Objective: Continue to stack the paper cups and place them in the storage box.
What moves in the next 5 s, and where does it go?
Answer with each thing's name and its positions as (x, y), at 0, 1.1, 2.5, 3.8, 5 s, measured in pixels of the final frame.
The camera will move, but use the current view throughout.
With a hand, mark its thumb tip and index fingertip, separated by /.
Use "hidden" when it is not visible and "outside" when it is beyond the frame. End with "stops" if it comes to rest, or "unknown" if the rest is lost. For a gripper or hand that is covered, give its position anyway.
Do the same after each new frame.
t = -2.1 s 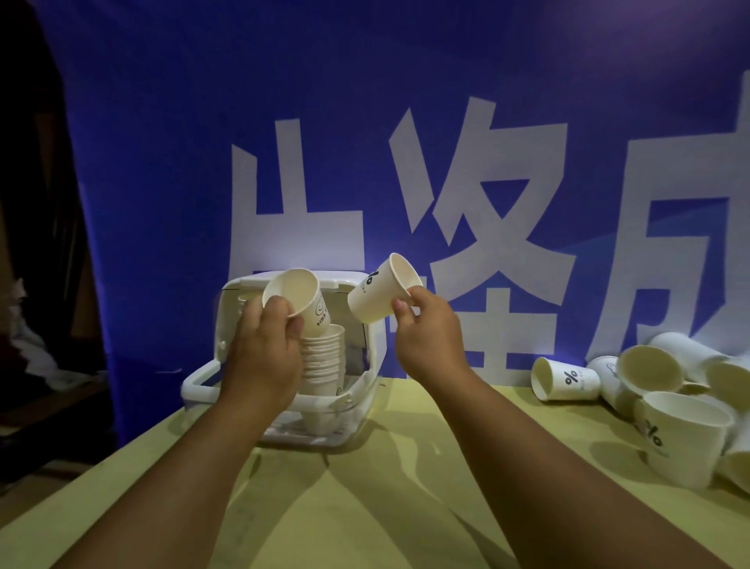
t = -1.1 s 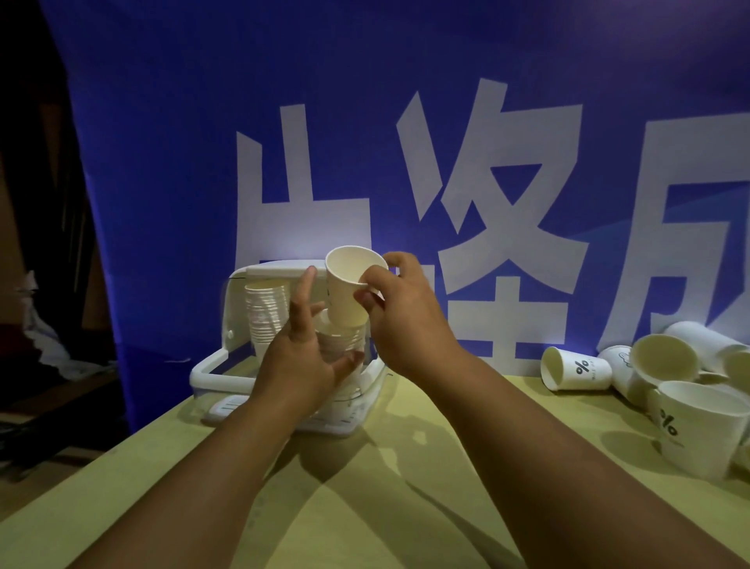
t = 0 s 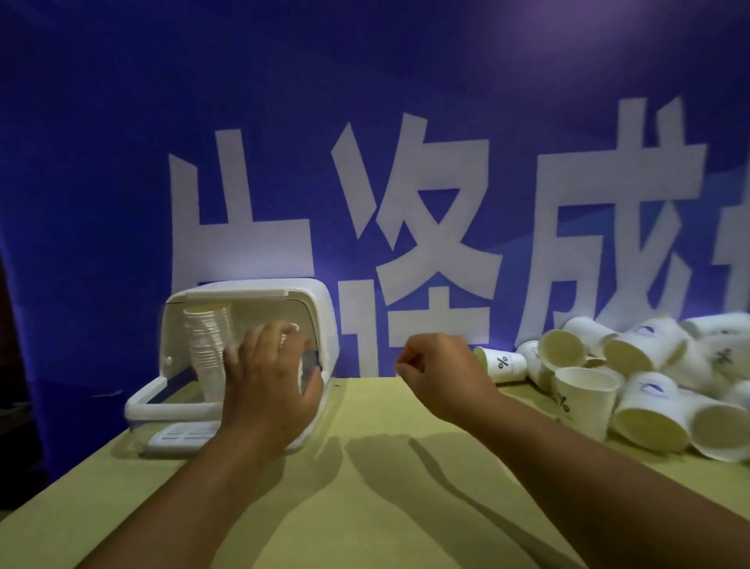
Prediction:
paper cup with percent logo: (500, 365) (502, 367) (268, 337) hidden hidden
paper cup with percent logo: (585, 401) (565, 369) (315, 304) (269, 333) hidden
left hand: (315, 373)/(304, 347) (496, 379)/(495, 364) (284, 342)/(268, 328) (280, 341)/(258, 320) (553, 380)/(543, 343)
right hand: (397, 363)/(396, 362) (537, 375)/(543, 368) (328, 303)/(328, 294) (314, 345)/(312, 340) (604, 402)/(620, 367)

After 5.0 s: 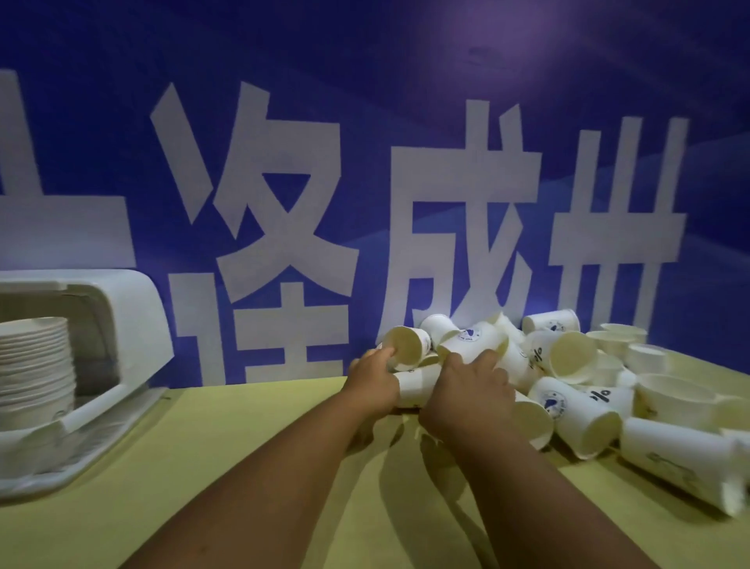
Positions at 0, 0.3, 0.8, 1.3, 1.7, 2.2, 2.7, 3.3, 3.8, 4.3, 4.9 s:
paper cup with blue logo: (405, 347) (373, 348) (190, 347) outside outside (13, 336) hidden hidden hidden hidden hidden
white paper cup with blue print: (473, 344) (459, 351) (293, 360) (141, 312) (136, 299) (96, 287) (14, 319) outside hidden hidden hidden
stack of nested paper cups: (33, 381) (33, 381) (33, 381) (33, 381) (33, 381) (33, 381) (33, 381) (5, 369) (7, 356) (11, 357) (21, 358)
left hand: (396, 380)/(393, 342) (364, 387)/(354, 342) (180, 360)/(167, 361) outside outside (55, 369)/(13, 316) (70, 381)/outside (23, 381)/outside outside outside/(9, 389) (161, 404)/(157, 405)
right hand: (429, 402)/(448, 365) (418, 413)/(428, 369) (279, 374)/(309, 321) (135, 301)/(183, 271) (120, 296)/(174, 264) (85, 284)/(155, 247) outside/(61, 260) outside/(23, 326) outside/(10, 315) outside/(18, 339) (257, 404)/(284, 371)

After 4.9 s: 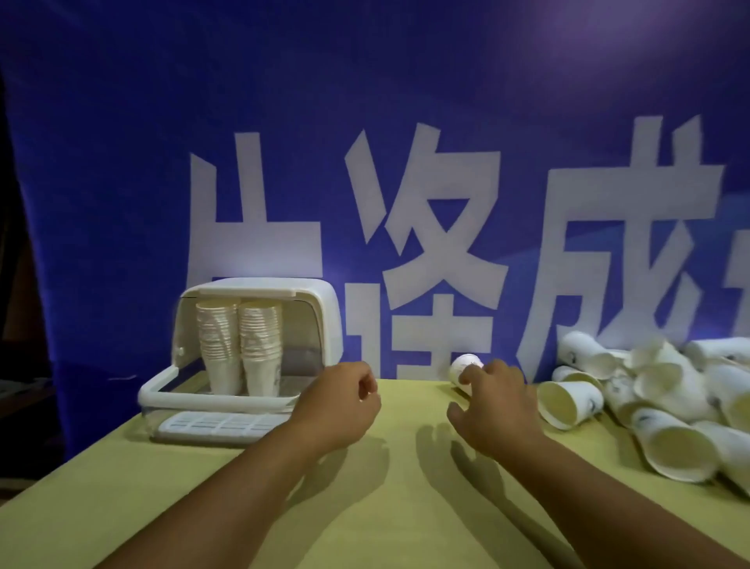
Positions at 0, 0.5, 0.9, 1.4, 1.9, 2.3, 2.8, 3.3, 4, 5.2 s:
paper cup with cartoon drawing: (468, 373) (468, 373) (473, 379) (398, 382) (284, 329) (296, 378) hidden hidden hidden hidden
white printed paper cup: (504, 406) (503, 403) (504, 405) (470, 372) (370, 298) (340, 313) (294, 352) (289, 382) stops
paper cup with round logo: (568, 402) (568, 402) (568, 402) (568, 402) (568, 402) (568, 402) (568, 402) (568, 402) (568, 402) (457, 388)
white paper cup with blue print: (673, 443) (673, 443) (673, 443) (673, 443) (673, 443) (673, 443) (673, 443) (673, 443) (673, 443) (552, 395)
left hand: (377, 391)/(374, 391) (457, 373)/(438, 354) (458, 376)/(453, 371) (394, 363)/(382, 367) (289, 337)/(287, 342) (303, 368)/(299, 380) (303, 378)/(274, 327) (299, 376)/(285, 369) (448, 418)/(442, 404) (457, 407)/(452, 388)
right hand: (444, 401)/(461, 375) (481, 414)/(513, 384) (485, 413)/(511, 384) (449, 378)/(478, 335) (352, 288)/(395, 269) (319, 312)/(361, 284) (275, 359)/(304, 316) (304, 377)/(305, 358) (525, 406)/(522, 403) (526, 407)/(550, 366)

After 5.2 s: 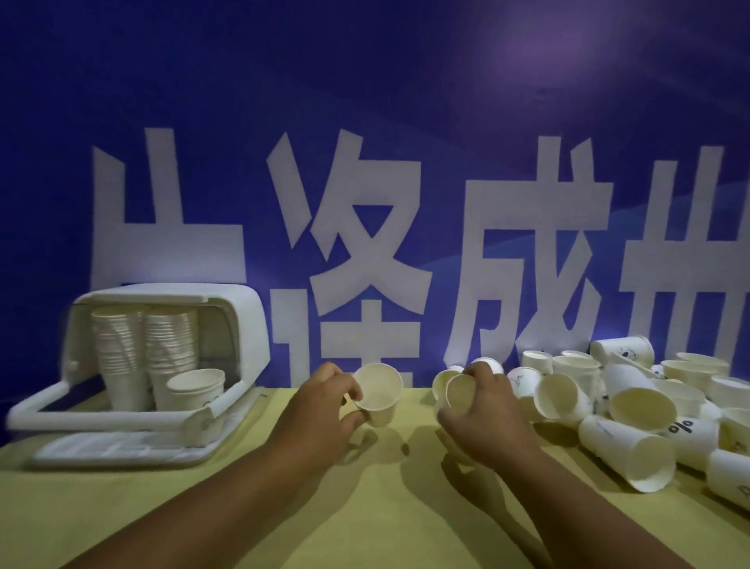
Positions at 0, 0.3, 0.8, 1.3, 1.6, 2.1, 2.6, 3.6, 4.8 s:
paper cup with round logo: (377, 393) (296, 367) (197, 350) (196, 382) hidden hidden hidden hidden hidden
white paper cup with blue print: (463, 395) (387, 378) (277, 327) (248, 327) (213, 350) (198, 385) (189, 388) (189, 388) hidden
paper cup with percent logo: (446, 384) (446, 384) (446, 384) (446, 384) (446, 384) (446, 384) (446, 384) (448, 385) (237, 356)
white paper cup: (486, 368) (486, 368) (486, 368) (486, 368) (486, 368) (486, 368) (486, 368) (484, 379) (329, 357)
left hand: (368, 412)/(364, 393) (281, 380)/(273, 382) (173, 341)/(175, 348) (208, 374)/(196, 380) (219, 387)/(165, 327) (182, 371)/(187, 375) (272, 382)/(268, 399) (436, 399)/(435, 374) (238, 359)/(229, 363)
right hand: (436, 408)/(460, 367) (370, 373)/(396, 334) (258, 306)/(300, 293) (228, 315)/(275, 293) (191, 346)/(236, 308) (209, 385)/(206, 367) (319, 377)/(319, 377) (474, 413)/(472, 376) (303, 375)/(333, 340)

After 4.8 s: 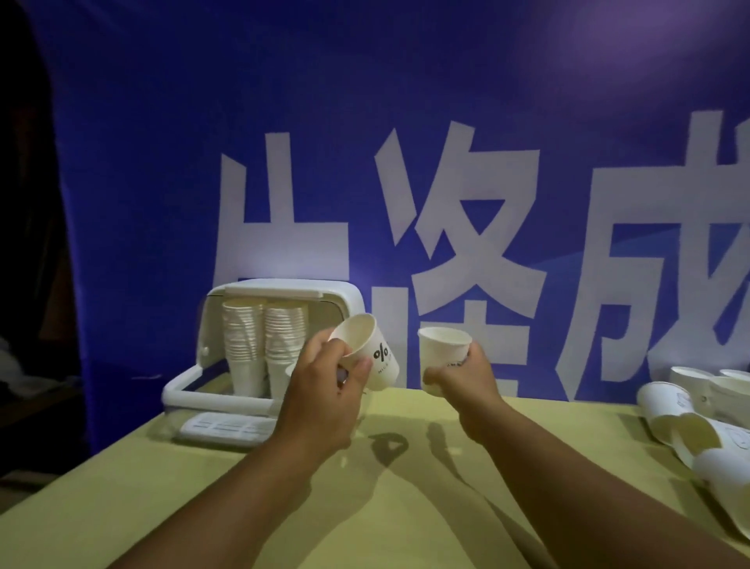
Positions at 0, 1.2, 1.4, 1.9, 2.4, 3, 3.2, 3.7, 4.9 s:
paper cup with percent logo: (367, 352) (308, 375) hidden hidden hidden hidden hidden hidden hidden
white paper cup: (443, 358) (331, 332) (321, 337) (316, 371) (310, 373) (310, 373) (310, 373) (310, 373) hidden
white paper cup with line drawing: outside outside outside outside outside outside outside (585, 437) (305, 344)
paper cup with percent logo: outside outside outside outside outside outside outside (687, 421) (370, 316)
left hand: (365, 354)/(356, 358) (334, 382)/(285, 309) (332, 382)/(287, 306) (306, 364)/(306, 350) (495, 413)/(484, 436) outside outside/(726, 486) (575, 465)/(540, 404) (294, 348)/(291, 353)
right hand: (419, 375)/(446, 340) (317, 346)/(352, 295) (316, 346)/(337, 299) (331, 383)/(330, 350) (541, 422)/(536, 412) outside outside (666, 463)/(714, 404) (363, 314)/(373, 314)

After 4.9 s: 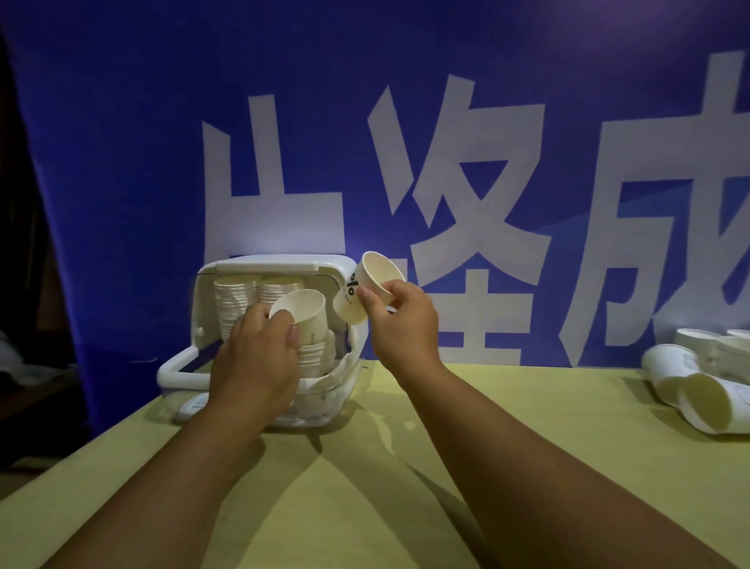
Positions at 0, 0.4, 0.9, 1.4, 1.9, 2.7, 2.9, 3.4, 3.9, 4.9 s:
white paper cup with line drawing: (301, 319) (315, 341) hidden hidden hidden hidden hidden hidden hidden hidden
paper cup with percent logo: (368, 287) (337, 286) (319, 318) (306, 340) (306, 341) hidden hidden hidden hidden hidden
paper cup with cartoon drawing: (669, 371) (669, 371) (669, 371) (669, 371) (669, 371) (657, 368) (648, 364) (635, 368) (615, 336) (339, 288)
nested paper cups with blue logo: outside outside outside outside outside outside outside outside (721, 343) (422, 289)
left hand: (291, 323)/(288, 329) (323, 353)/(311, 330) (330, 355)/(285, 277) (305, 338)/(290, 321) (401, 359)/(399, 367) (686, 396)/(674, 350) (698, 390)/(690, 363) (642, 383)/(648, 371) (632, 349)/(626, 346) (352, 306)/(314, 238)
right hand: (361, 285)/(371, 285) (334, 294)/(342, 283) (320, 335)/(324, 320) (325, 357)/(324, 321) (448, 354)/(447, 357) (722, 412)/(728, 354) (717, 391)/(743, 352) (744, 338)/(746, 354) (738, 333)/(748, 309) (451, 284)/(453, 289)

